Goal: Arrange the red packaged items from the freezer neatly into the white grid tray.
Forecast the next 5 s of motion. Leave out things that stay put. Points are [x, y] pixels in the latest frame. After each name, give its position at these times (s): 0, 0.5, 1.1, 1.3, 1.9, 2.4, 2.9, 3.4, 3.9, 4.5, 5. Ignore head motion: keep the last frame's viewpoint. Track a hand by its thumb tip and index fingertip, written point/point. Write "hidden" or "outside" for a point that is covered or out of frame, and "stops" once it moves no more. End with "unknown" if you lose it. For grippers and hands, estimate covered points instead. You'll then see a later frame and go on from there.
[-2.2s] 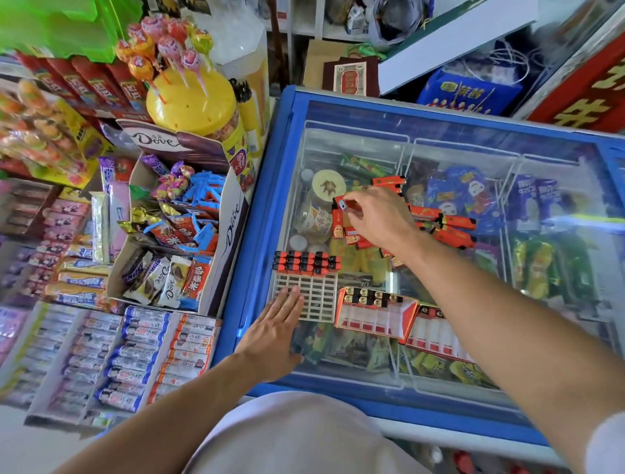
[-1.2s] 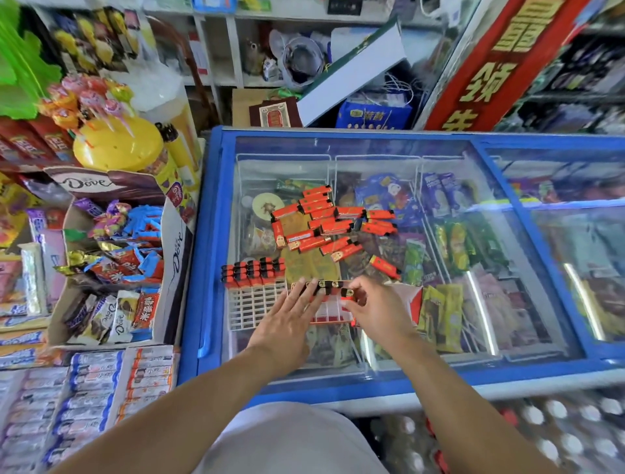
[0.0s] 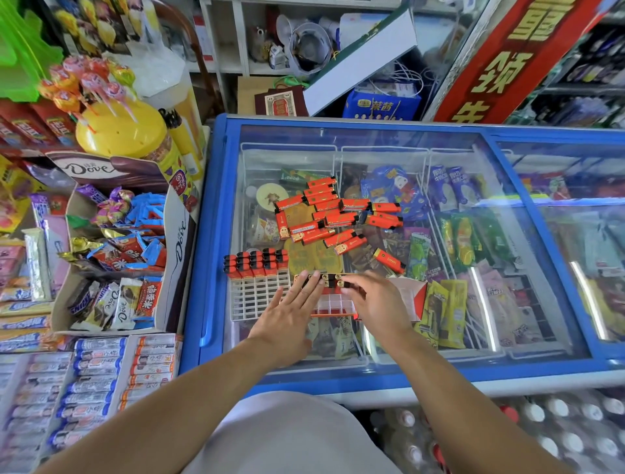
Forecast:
red lighter with black top: [351, 244] [351, 244] [345, 247] [344, 248] [289, 262] [279, 262] [285, 262] [285, 262] [285, 262] hidden hidden
red lighter with black top: [340, 237] [340, 237] [340, 237] [340, 237] [340, 237] [340, 237] [344, 235] [345, 230] [367, 258] [364, 281] [365, 280]
left hand: [313, 337]/[320, 279] [312, 336]/[320, 279] [322, 329]/[332, 277] [324, 331]/[333, 277] [270, 348]/[258, 296] [271, 348]/[261, 295] [289, 270]/[280, 235] [287, 269]/[277, 249] [328, 309]/[338, 264] [321, 322]/[338, 275] [315, 323]/[338, 280]
right hand: [346, 289]/[343, 276] [347, 275]/[352, 272] [337, 248]/[364, 241] [347, 242]/[366, 238] [284, 264]/[283, 254] [276, 266]/[283, 260] [323, 238]/[346, 235] [342, 245]/[352, 224] [362, 259]/[371, 236] [361, 286]/[361, 272] [347, 282]/[367, 281]

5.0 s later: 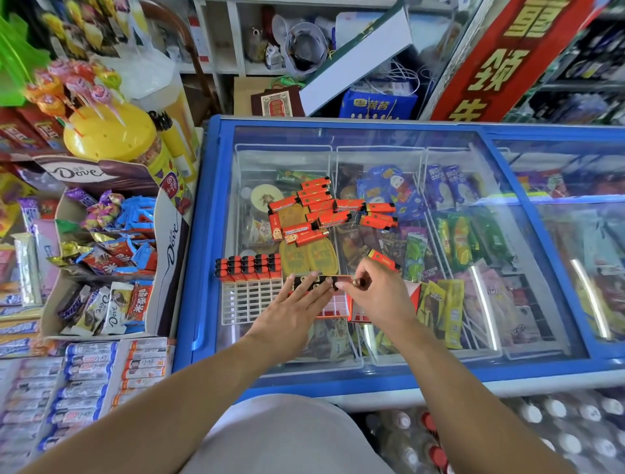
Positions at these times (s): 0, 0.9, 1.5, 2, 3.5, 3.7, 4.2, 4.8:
red lighter with black top: [311, 237] [311, 237] [311, 237] [308, 241] [351, 282] [338, 283] hidden hidden
red lighter with black top: [298, 236] [298, 236] [298, 236] [298, 236] [298, 236] [298, 236] [295, 240] [261, 264]
left hand: [308, 326]/[331, 282] [312, 338]/[328, 283] [299, 331]/[304, 281] [292, 334]/[299, 281] [317, 335]/[323, 280] [291, 339]/[296, 288] [276, 355]/[266, 298] [274, 356]/[263, 299]
right hand: [339, 284]/[359, 283] [346, 285]/[347, 277] [327, 243]/[324, 232] [320, 244]/[316, 228] [340, 290]/[347, 278] [333, 258]/[337, 251] [309, 247]/[306, 239] [262, 266]/[262, 257]

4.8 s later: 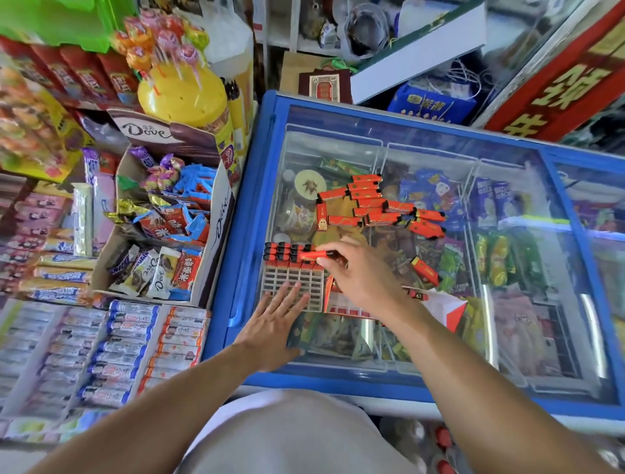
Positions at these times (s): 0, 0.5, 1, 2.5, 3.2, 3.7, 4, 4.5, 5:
red lighter with black top: [316, 255] [278, 275] [267, 267] hidden [271, 263] stops
red lighter with black top: [345, 221] [345, 221] [345, 221] [362, 259] [345, 293] [340, 292] [337, 284] hidden hidden
left hand: [306, 346]/[304, 288] [290, 342]/[277, 282] [289, 346]/[278, 284] [275, 314]/[280, 265] [312, 344]/[330, 301] [312, 348]/[332, 304] [324, 327]/[341, 293] [334, 334]/[347, 280] [334, 338]/[343, 279]
right hand: [319, 259]/[317, 248] [278, 271]/[281, 260] [269, 267]/[271, 260] [357, 265]/[363, 256] [342, 298]/[343, 284] [341, 296]/[345, 285] [384, 264]/[382, 259] [396, 234]/[384, 208] [395, 220]/[398, 211]

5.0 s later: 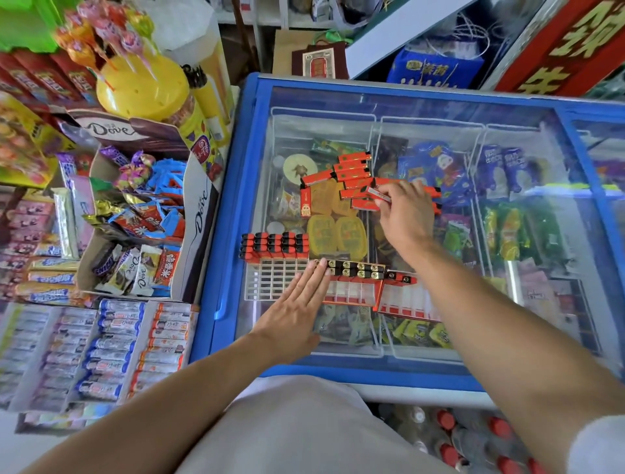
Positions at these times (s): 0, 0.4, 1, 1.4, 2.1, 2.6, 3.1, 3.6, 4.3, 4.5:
red lighter with black top: [379, 194] [355, 285] [339, 283] [343, 281] [340, 280] hidden hidden hidden hidden hidden
red lighter with black top: [365, 204] [365, 204] [365, 204] [365, 204] [365, 204] [365, 204] [363, 209] [381, 257] [353, 286] [350, 282]
left hand: [319, 327]/[323, 267] [319, 325]/[325, 266] [308, 323]/[319, 272] [310, 326]/[320, 271] [310, 328]/[320, 273] [326, 315]/[334, 262] [324, 311]/[335, 260] [324, 317]/[334, 262] stops
right hand: [380, 201]/[383, 190] [343, 291]/[351, 278] [332, 289]/[338, 279] [337, 286]/[342, 274] [340, 287]/[342, 276] [381, 227]/[379, 220] [372, 222]/[375, 217] [384, 261]/[388, 253] [347, 290]/[351, 278] [348, 290]/[353, 276]

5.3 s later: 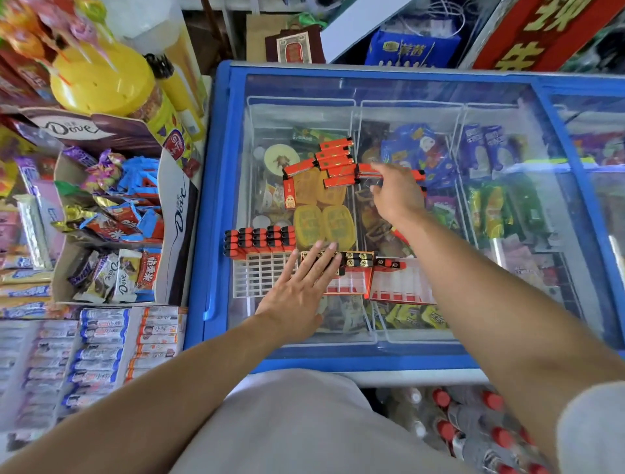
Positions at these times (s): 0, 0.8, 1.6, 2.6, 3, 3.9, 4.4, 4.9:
red lighter with black top: [370, 168] [369, 234] [355, 275] hidden hidden hidden hidden hidden
red lighter with black top: [401, 193] [401, 193] [401, 193] [397, 194] [412, 195] [421, 268] [412, 265] [410, 256]
red and white lighter display box: [400, 281] [400, 281] [400, 281] [400, 281] [400, 281] [400, 281] [410, 275] [413, 276]
left hand: [327, 307]/[333, 251] [325, 312]/[332, 254] [322, 316]/[335, 256] [346, 303]/[343, 240] [347, 305]/[344, 240] [366, 294]/[402, 259] [358, 293]/[393, 253] [367, 298]/[394, 253]
right hand: [376, 188]/[374, 164] [364, 240]/[360, 220] [354, 285]/[356, 272] [399, 203]/[405, 191] [408, 200]/[418, 194] [416, 272]/[416, 263] [419, 274]/[416, 263] [423, 242]/[426, 235]

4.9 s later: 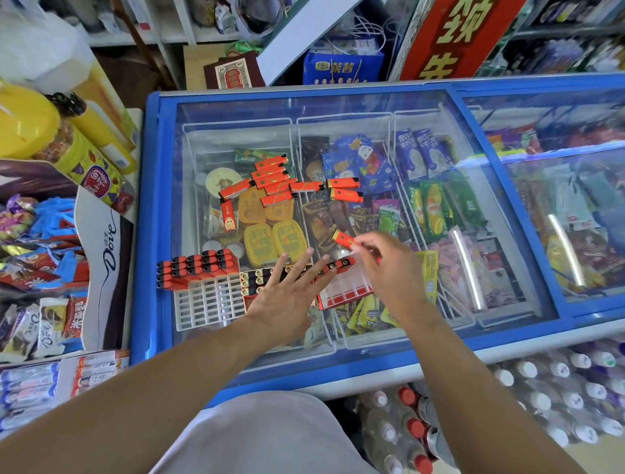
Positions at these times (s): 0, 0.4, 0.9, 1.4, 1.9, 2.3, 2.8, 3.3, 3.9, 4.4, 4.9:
red lighter with black top: [347, 195] [345, 195] [351, 194] [330, 270] [324, 270] [318, 272] [318, 272] hidden hidden hidden hidden
red lighter with black top: [343, 183] [343, 183] [343, 183] [343, 183] [343, 183] [341, 181] [356, 193] [348, 274] [337, 269] stops
left hand: [312, 309]/[331, 261] [324, 270]/[324, 253] [329, 281]/[320, 238] [316, 305]/[312, 250] [315, 310]/[314, 248] [323, 312]/[319, 252] [317, 290]/[316, 252] [319, 306]/[319, 252] [317, 307]/[318, 252] [316, 307]/[318, 252] [312, 305]/[317, 251]
right hand: [354, 247]/[357, 239] [348, 203]/[357, 190] [355, 203]/[365, 189] [335, 281]/[328, 265] [325, 280]/[325, 270] [348, 202]/[341, 180] [350, 200]/[361, 193] [343, 277]/[343, 268] [340, 278]/[339, 266] [333, 248]/[336, 243] [313, 196]/[312, 182]

